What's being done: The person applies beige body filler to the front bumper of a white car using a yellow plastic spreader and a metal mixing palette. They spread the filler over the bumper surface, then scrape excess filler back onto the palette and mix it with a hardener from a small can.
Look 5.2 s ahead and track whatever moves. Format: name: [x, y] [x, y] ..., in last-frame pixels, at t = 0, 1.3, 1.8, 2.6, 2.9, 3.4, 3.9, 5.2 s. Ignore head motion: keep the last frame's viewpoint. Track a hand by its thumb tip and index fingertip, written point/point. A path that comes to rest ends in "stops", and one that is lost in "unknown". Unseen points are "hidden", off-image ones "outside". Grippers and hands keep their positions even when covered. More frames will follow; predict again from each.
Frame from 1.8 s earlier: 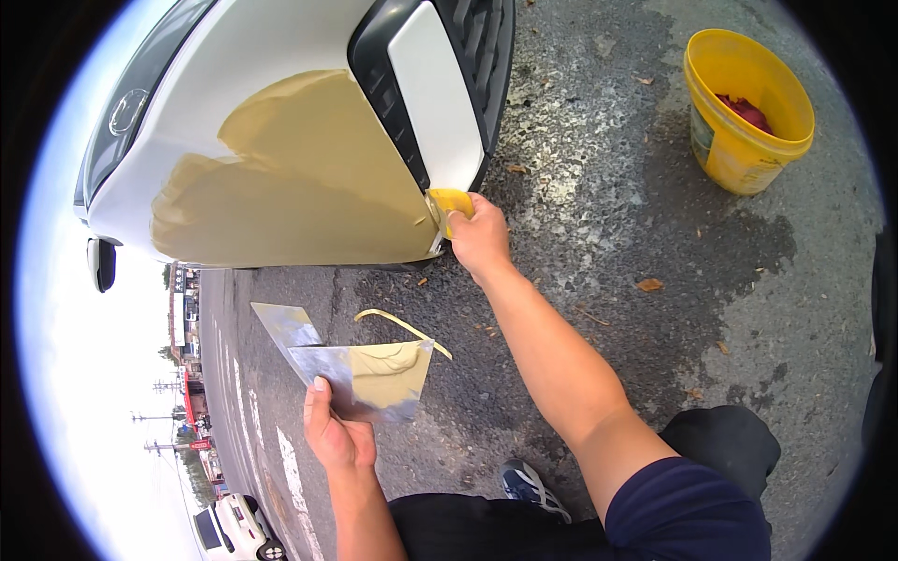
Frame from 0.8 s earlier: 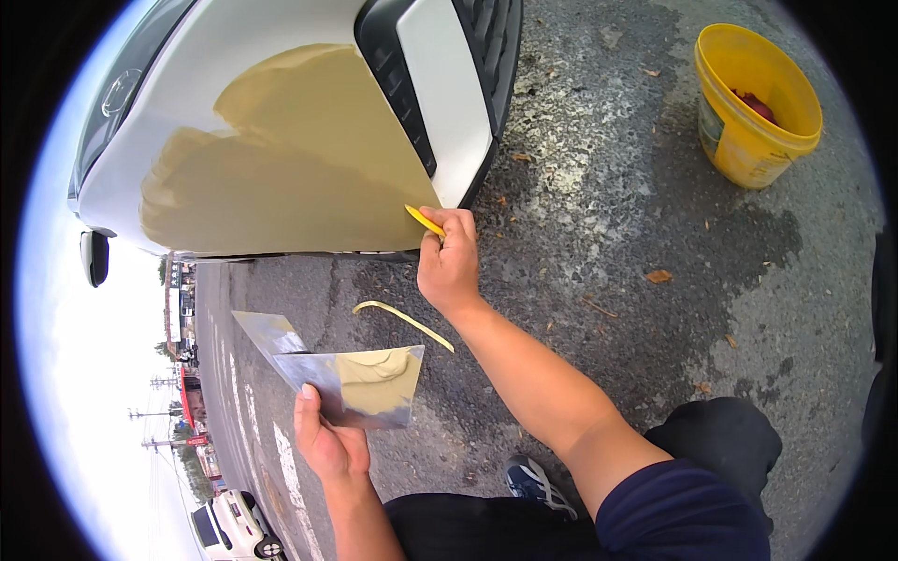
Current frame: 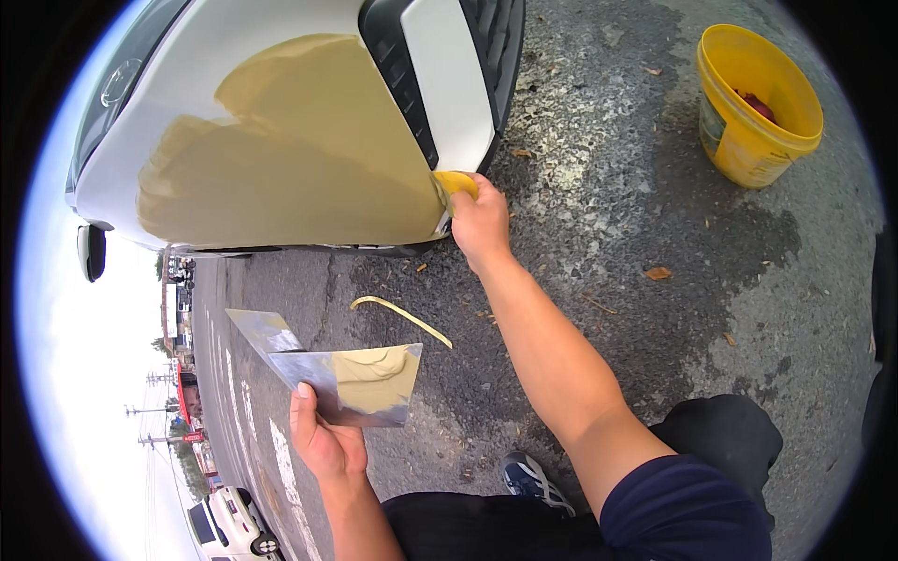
yellow plastic spreader: [453, 191] [443, 275] [429, 331] [462, 206] [457, 204] [483, 229] [454, 239] [415, 294]
large metal mixing palette: [352, 383] [351, 380] [326, 368] [335, 369] [336, 370] [336, 370] [334, 377] [337, 381]
small metal scraper blade: [267, 337] [269, 336] [242, 340] [251, 336] [251, 336] [251, 336] [246, 342] [244, 350]
left hand: [302, 388]/[308, 374] [300, 386]/[307, 373] [283, 386]/[288, 375] [288, 383]/[293, 370] [287, 386]/[293, 365] [287, 387]/[294, 366] [285, 391]/[291, 376] [283, 393]/[289, 381]
right hand: [457, 193]/[451, 180] [440, 276]/[434, 260] [430, 319]/[406, 311] [464, 198]/[455, 191] [458, 196]/[450, 188] [485, 218]/[480, 209] [460, 228]/[455, 222] [443, 272]/[412, 248]

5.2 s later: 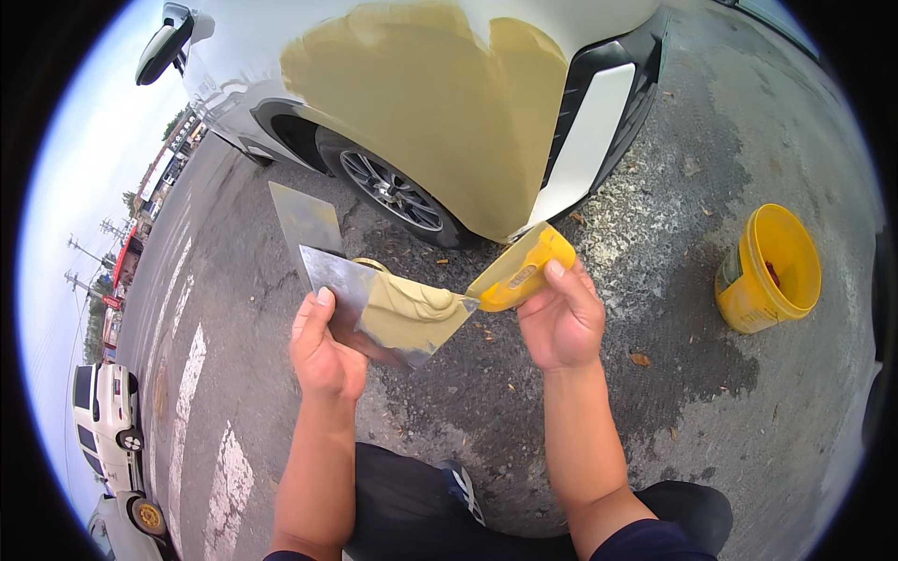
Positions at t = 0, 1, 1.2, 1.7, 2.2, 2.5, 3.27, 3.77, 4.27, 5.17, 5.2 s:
yellow plastic spreader: [522, 269] [501, 326] [490, 339] [478, 331] hidden hidden hidden hidden hidden outside outside
large metal mixing palette: [386, 309] [378, 372] [331, 419] hidden hidden hidden hidden hidden hidden hidden hidden
small metal scraper blade: [307, 229] [385, 268] [357, 259] hidden hidden hidden hidden hidden hidden hidden hidden
left hand: [321, 293]/[335, 285] [346, 331]/[366, 314] [300, 344]/[344, 320] unknown
right hand: [556, 265]/[541, 235] [458, 221]/[446, 212] [397, 178]/[387, 181] unknown

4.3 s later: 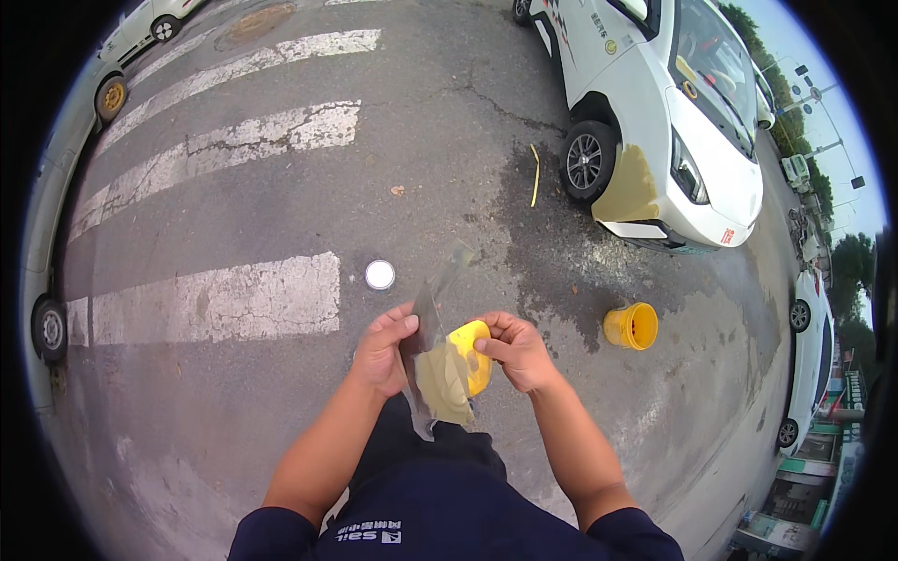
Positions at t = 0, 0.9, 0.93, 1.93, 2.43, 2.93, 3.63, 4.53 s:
yellow plastic spreader: [470, 355] [346, 243] stops
large metal mixing palette: [435, 369] [298, 296] [303, 297] [368, 329] [400, 392] [417, 411] [442, 434] [464, 468]
small metal scraper blade: [448, 275] [306, 232] [314, 231] [465, 388] [490, 424] [504, 440] [496, 439] [519, 448]
left hand: [414, 321]/[433, 304] [286, 267]/[294, 257] [291, 267]/[300, 257] [336, 308]/[354, 302] [362, 366]/[378, 363] [381, 387]/[400, 384] [421, 417]/[442, 420] [453, 473]/[457, 478]
right hand: [477, 340]/[470, 323] [396, 315]/[392, 322] [394, 305]/[390, 313] [494, 383]/[490, 377] [513, 421]/[514, 414] [527, 436]/[527, 431] [516, 437]/[522, 435] [546, 450]/[545, 445]

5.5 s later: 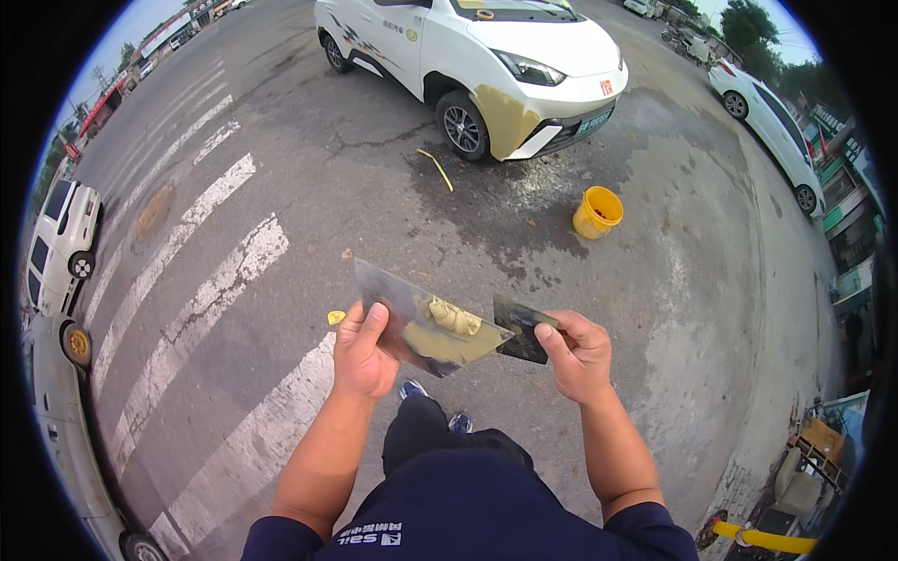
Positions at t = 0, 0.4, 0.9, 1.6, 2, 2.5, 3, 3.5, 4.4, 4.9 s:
large metal mixing palette: [425, 323] [412, 325] [445, 380] [365, 350] [308, 334] [331, 319] [337, 337] [323, 302] stops
small metal scraper blade: [523, 330] [499, 363] [493, 355] [452, 322] [367, 327] [341, 287] [329, 315] [310, 282] [310, 290] [310, 294]
left hand: [384, 310]/[394, 297] [371, 309]/[383, 297] [428, 340]/[456, 337] [327, 334]/[338, 321] [278, 326]/[289, 316] [310, 315]/[318, 310] [319, 337]/[321, 334] [307, 309]/[308, 306] stops
right hand: [541, 327]/[534, 316] [516, 352]/[505, 342] [499, 316]/[489, 330] [476, 310]/[468, 306] [378, 304]/[373, 305] [355, 279]/[358, 283] [383, 319]/[392, 319] [368, 332]/[367, 302] [377, 330]/[371, 303] [379, 332]/[370, 305]

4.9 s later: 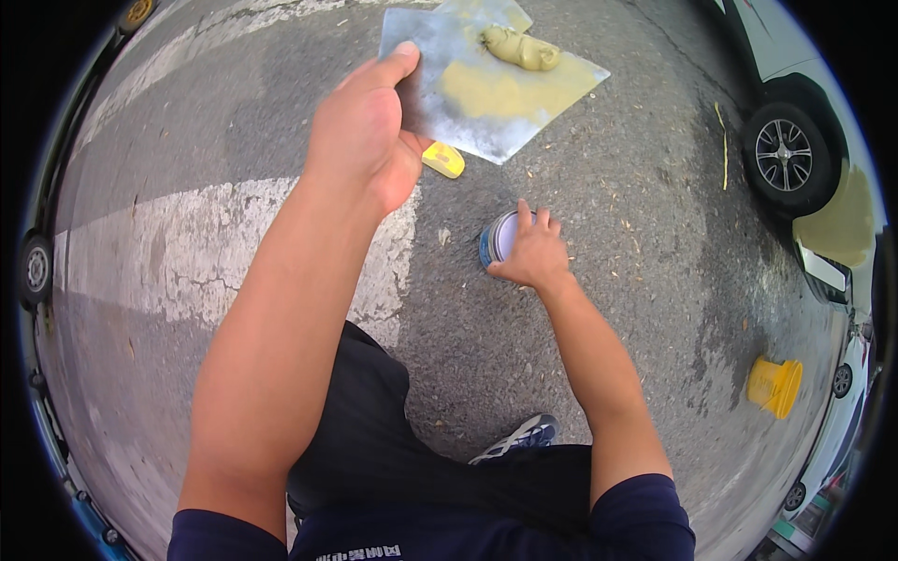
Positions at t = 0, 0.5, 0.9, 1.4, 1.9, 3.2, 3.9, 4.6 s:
large metal mixing palette: [487, 81] [477, 68] [476, 67] [444, 65] [484, 69] [507, 96] [526, 228] [476, 203]
small metal scraper blade: [491, 14] [485, 4] [468, 1] outside [478, 5] [509, 34] [573, 167] [543, 259]
white round can lid: [521, 238] [524, 238] [521, 240] [424, 253] [398, 268] stops
can lid with shiny metal underside: [519, 257] [519, 257] [519, 257] [519, 257] [511, 244] [534, 256] [461, 352] [461, 352]
left hand: [418, 47]/[426, 51] [398, 41]/[410, 46] [381, 41]/[397, 41] [368, 41]/[379, 46] [401, 43]/[418, 48] [444, 63]/[451, 67] [496, 175]/[507, 173] [448, 181]/[452, 174]
right hand: [498, 267]/[529, 203] [500, 268]/[529, 206] [497, 270]/[525, 209] [406, 284]/[419, 216] [485, 261]/[526, 211] [535, 251]/[536, 222] [574, 223]/[542, 232] [568, 239]/[559, 235]

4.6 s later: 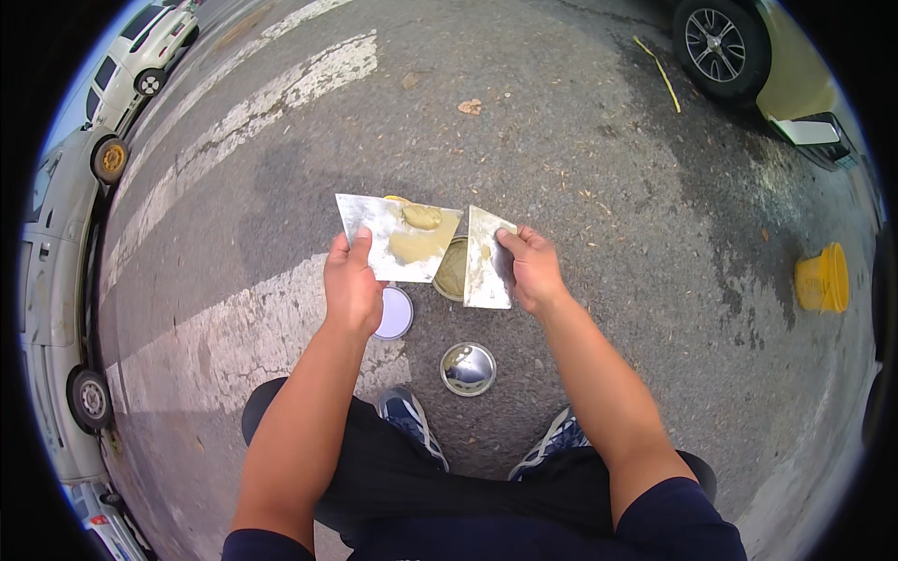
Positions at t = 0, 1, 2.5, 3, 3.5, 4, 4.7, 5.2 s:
large metal mixing palette: [398, 236] [421, 248] [378, 234] [415, 231] [373, 232] [260, 211] [282, 170] [273, 174]
small metal scraper blade: [490, 258] [476, 222] [515, 307] [497, 186] [386, 180] [252, 161] [269, 120] [260, 123]
white round can lid: [389, 313] [389, 313] [389, 313] [389, 313] [389, 313] [387, 312] [464, 266] [436, 264]
left hand: [366, 229]/[373, 222] [382, 236]/[394, 230] [350, 220]/[359, 220] [358, 215]/[377, 212] [313, 221]/[330, 212] [214, 226]/[220, 217] [233, 184]/[241, 176] [221, 196]/[230, 187]
right hand: [503, 231]/[497, 231] [501, 225]/[482, 216] [519, 281]/[528, 291] [519, 186]/[518, 192] [407, 197]/[402, 199] [382, 339]/[382, 286] [454, 293]/[484, 237] [415, 222]/[450, 164]

